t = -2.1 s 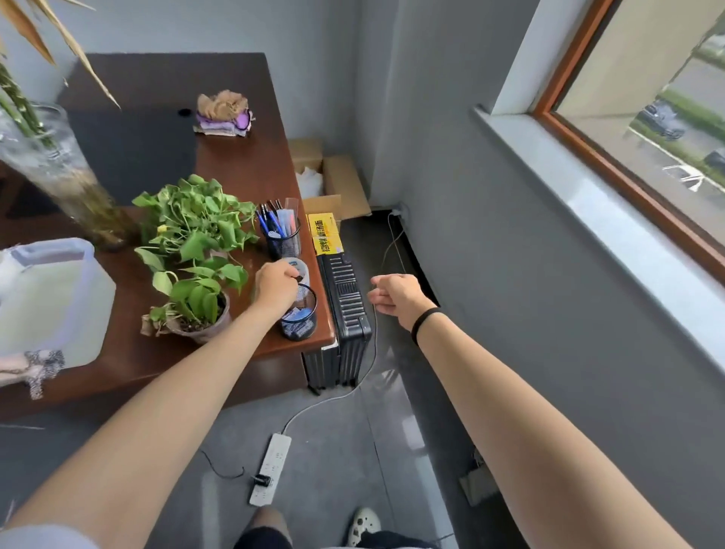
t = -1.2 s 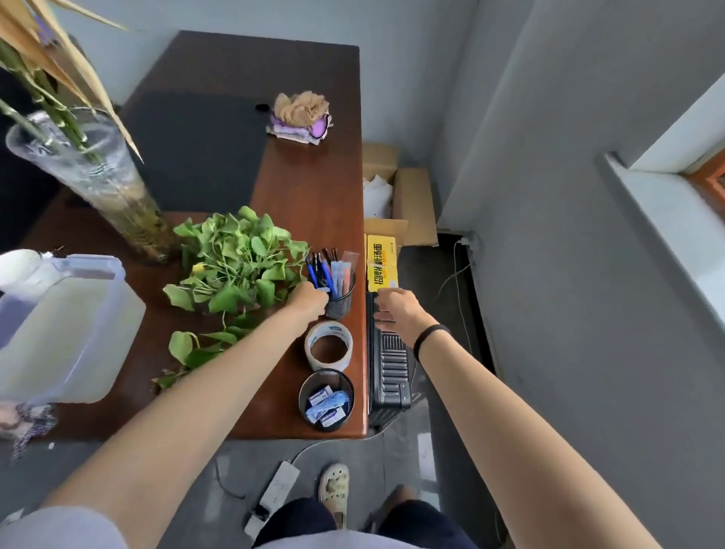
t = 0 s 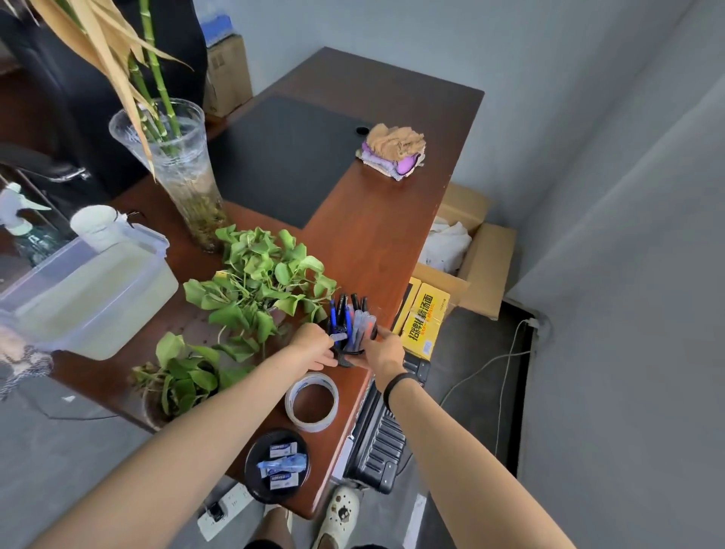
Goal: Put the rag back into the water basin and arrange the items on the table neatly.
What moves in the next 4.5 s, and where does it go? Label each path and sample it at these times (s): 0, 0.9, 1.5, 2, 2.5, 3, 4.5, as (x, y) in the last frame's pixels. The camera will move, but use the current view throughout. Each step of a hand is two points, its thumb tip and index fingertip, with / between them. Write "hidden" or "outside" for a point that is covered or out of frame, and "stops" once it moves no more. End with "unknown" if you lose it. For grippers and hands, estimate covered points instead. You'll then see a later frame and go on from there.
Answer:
large leafy potted plant: (263, 283) (263, 283) (263, 283) (263, 283) (262, 279) (267, 270) (356, 194)
left hand: (328, 341)/(333, 340) (342, 334)/(341, 333) (340, 339)/(338, 338) (248, 265)/(269, 262) (196, 284)/(196, 293) (221, 276)/(229, 273) (329, 209)/(335, 211)
right hand: (362, 343)/(373, 331) (366, 341)/(377, 336) (366, 342)/(379, 338) (317, 290)/(315, 294) (270, 308)/(268, 316) (274, 291)/(275, 298) (354, 218)/(355, 221)

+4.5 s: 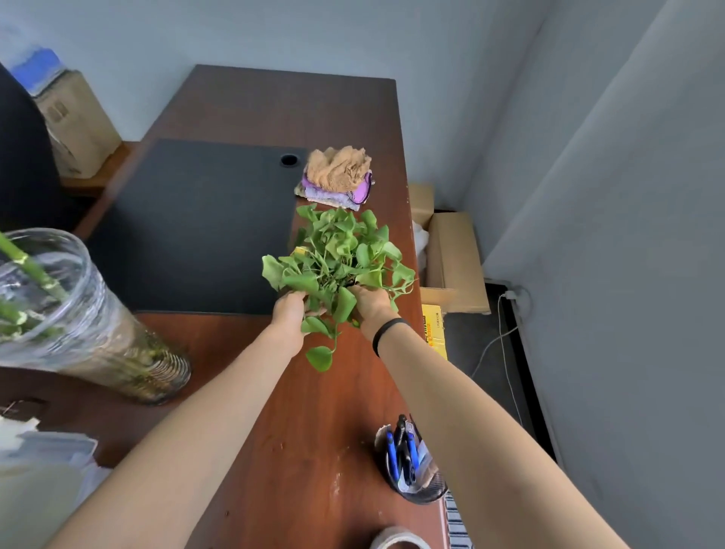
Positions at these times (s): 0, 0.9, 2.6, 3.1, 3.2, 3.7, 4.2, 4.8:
large leafy potted plant: (338, 263) (388, 215) stops
small potted plant: outside outside outside outside outside outside (371, 337) (406, 306)
left hand: (308, 290)/(314, 289) (365, 241)/(372, 238) outside unknown
right hand: (343, 290)/(342, 292) (391, 242)/(388, 243) outside outside outside (290, 442)/(293, 450) (410, 287)/(414, 298) (449, 285)/(442, 298)

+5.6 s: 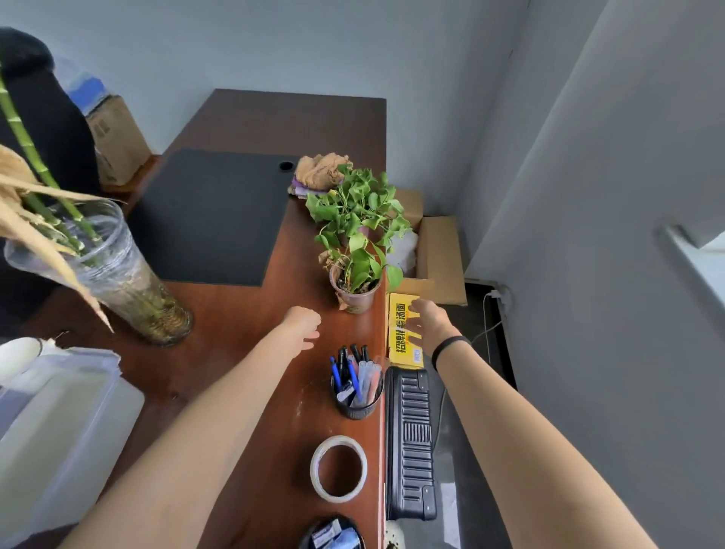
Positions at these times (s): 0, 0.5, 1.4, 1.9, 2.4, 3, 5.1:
black mesh pen holder with pens: (356, 388) (354, 388) hidden hidden (182, 375) stops
roll of tape: (339, 469) (339, 469) (341, 466) (341, 469) (301, 422) (244, 385) (250, 383)
left hand: (316, 320)/(324, 321) (334, 393)/(342, 387) unknown
right hand: (409, 306)/(409, 311) (389, 353)/(375, 374) (352, 467)/(350, 441) (351, 448)/(348, 431) (315, 418)/(327, 400) (256, 389)/(269, 378) (363, 372)/(356, 363)

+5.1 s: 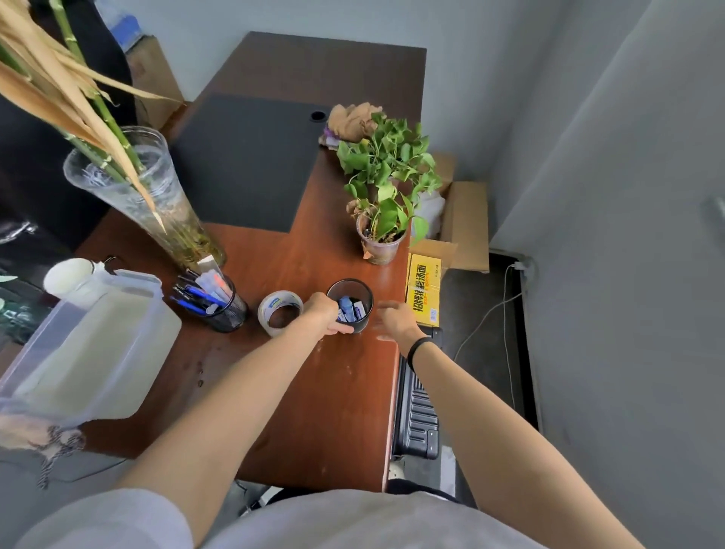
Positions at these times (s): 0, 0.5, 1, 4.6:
glass vase with bamboo stalks: (147, 201) (147, 201) (147, 201) (242, 112)
right hand: (383, 315)/(376, 308) (382, 291)/(386, 277) (291, 243)/(287, 234) (258, 77)/(266, 78)

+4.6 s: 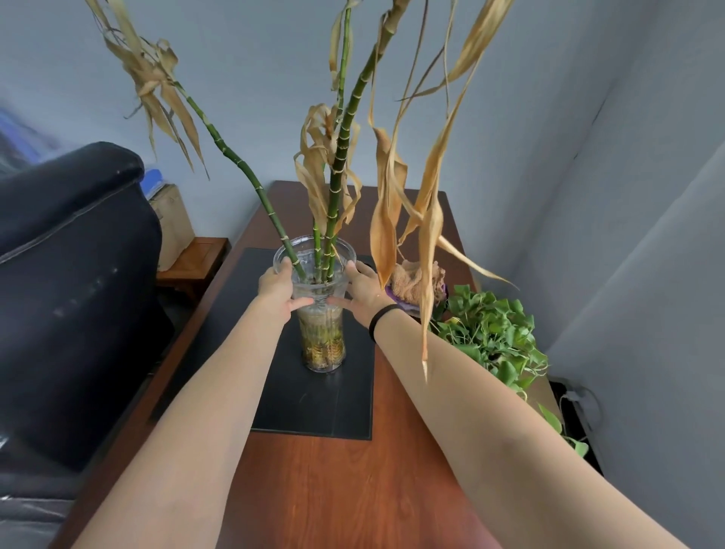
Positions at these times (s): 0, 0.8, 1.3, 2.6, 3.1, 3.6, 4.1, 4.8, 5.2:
left hand: (289, 257)/(287, 265) (401, 492)/(405, 489) outside outside outside outside outside outside outside
right hand: (346, 271)/(348, 266) outside/(404, 522) outside outside outside outside outside outside outside

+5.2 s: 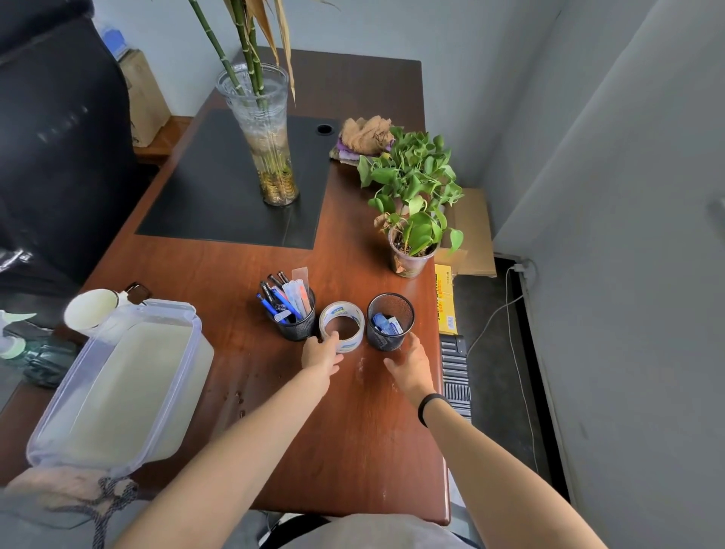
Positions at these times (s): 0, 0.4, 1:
left hand: (333, 337)/(327, 340) (293, 337)/(264, 318) (303, 350)/(295, 335)
right hand: (388, 360)/(407, 333) (379, 369)/(373, 362) (353, 357)/(343, 348)

